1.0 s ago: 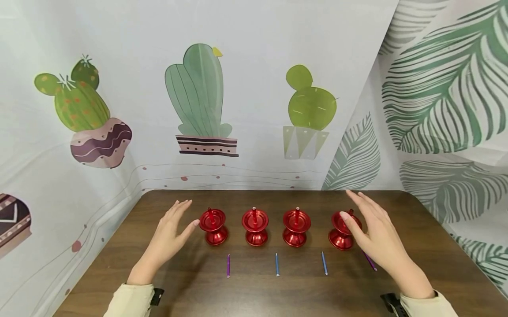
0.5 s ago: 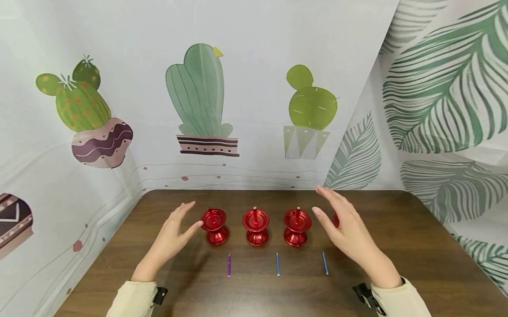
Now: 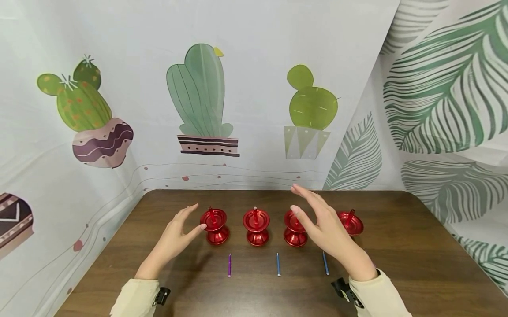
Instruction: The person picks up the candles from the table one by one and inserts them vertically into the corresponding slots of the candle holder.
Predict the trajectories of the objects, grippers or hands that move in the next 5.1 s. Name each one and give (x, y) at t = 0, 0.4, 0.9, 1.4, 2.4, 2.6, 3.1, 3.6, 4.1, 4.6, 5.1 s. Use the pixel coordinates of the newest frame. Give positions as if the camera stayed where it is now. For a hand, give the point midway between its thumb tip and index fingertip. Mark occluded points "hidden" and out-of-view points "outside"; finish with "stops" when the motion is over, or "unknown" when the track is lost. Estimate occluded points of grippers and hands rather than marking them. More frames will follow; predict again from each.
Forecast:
purple candle: (229, 265) (229, 265) (229, 265) (229, 265) (229, 265) (229, 265) (228, 264) (226, 264) (224, 263) (221, 258) (215, 245)
right hand: (294, 200) (274, 202) (247, 210) (224, 231) (226, 259) (227, 263) (228, 265) (229, 262) (231, 262) (228, 259) (221, 246)

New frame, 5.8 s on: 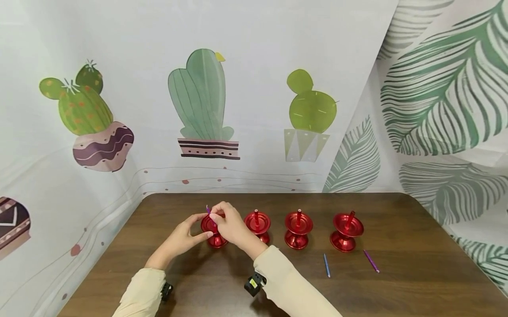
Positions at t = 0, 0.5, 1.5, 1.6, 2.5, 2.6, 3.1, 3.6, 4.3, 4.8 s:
purple candle: (209, 212) (213, 201) (210, 206) stops
left hand: (209, 225) (210, 225) (210, 225) (210, 225) (210, 225) (210, 224) (209, 225) (223, 224) (247, 221) (254, 221)
right hand: (212, 216) (213, 201) (210, 207) (210, 208) (212, 214) (211, 216) (215, 230) (238, 239) (272, 240) (277, 246)

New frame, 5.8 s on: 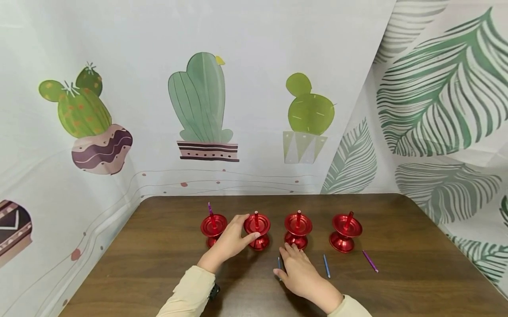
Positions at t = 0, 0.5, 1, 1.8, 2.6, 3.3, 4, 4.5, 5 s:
blue candle: (279, 266) (280, 266) (276, 266) (272, 262) (266, 226) (259, 206) stops
right hand: (278, 263) (278, 269) (277, 270) (279, 267) (268, 230) (260, 208) stops

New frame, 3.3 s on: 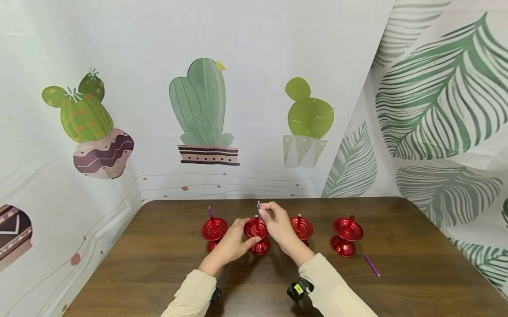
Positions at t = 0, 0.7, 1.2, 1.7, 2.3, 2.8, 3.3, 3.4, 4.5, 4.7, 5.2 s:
left hand: (255, 230) (255, 230) (255, 230) (255, 230) (252, 228) (257, 230) (280, 229) (284, 229) (295, 229) stops
right hand: (260, 212) (257, 208) (258, 210) (258, 211) (259, 217) (264, 218) (285, 222) (292, 224) (314, 247) (316, 251) (323, 258)

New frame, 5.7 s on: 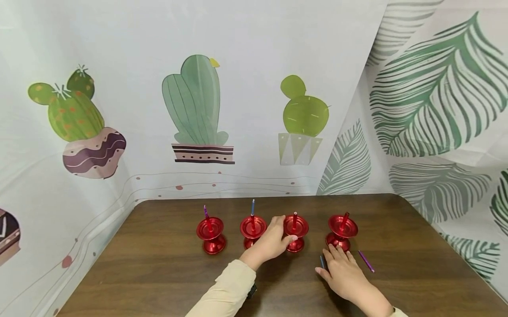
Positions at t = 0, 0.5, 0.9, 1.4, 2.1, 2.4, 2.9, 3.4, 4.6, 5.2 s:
blue candle: (322, 262) (323, 265) (318, 267) (316, 270) (315, 255) (312, 244) (308, 217) (301, 206) (295, 208) (295, 207)
right hand: (321, 263) (321, 269) (322, 275) (324, 273) (322, 262) (318, 250) (311, 223) (303, 208) (296, 210) (297, 211)

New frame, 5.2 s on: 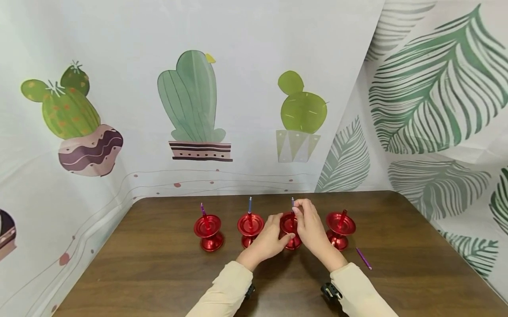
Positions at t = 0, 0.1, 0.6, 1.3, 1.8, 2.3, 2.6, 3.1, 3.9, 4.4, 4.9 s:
purple candle: (364, 258) (364, 258) (364, 258) (364, 258) (364, 258) (364, 258) (364, 258) (364, 258) (356, 261) (358, 245) (366, 215)
left hand: (289, 226) (289, 226) (291, 226) (320, 228) (331, 225) (339, 223) stops
right hand: (295, 209) (295, 210) (301, 218) (328, 219) (358, 221) (362, 231) (359, 241) (361, 255) (362, 265) (366, 249) (369, 220)

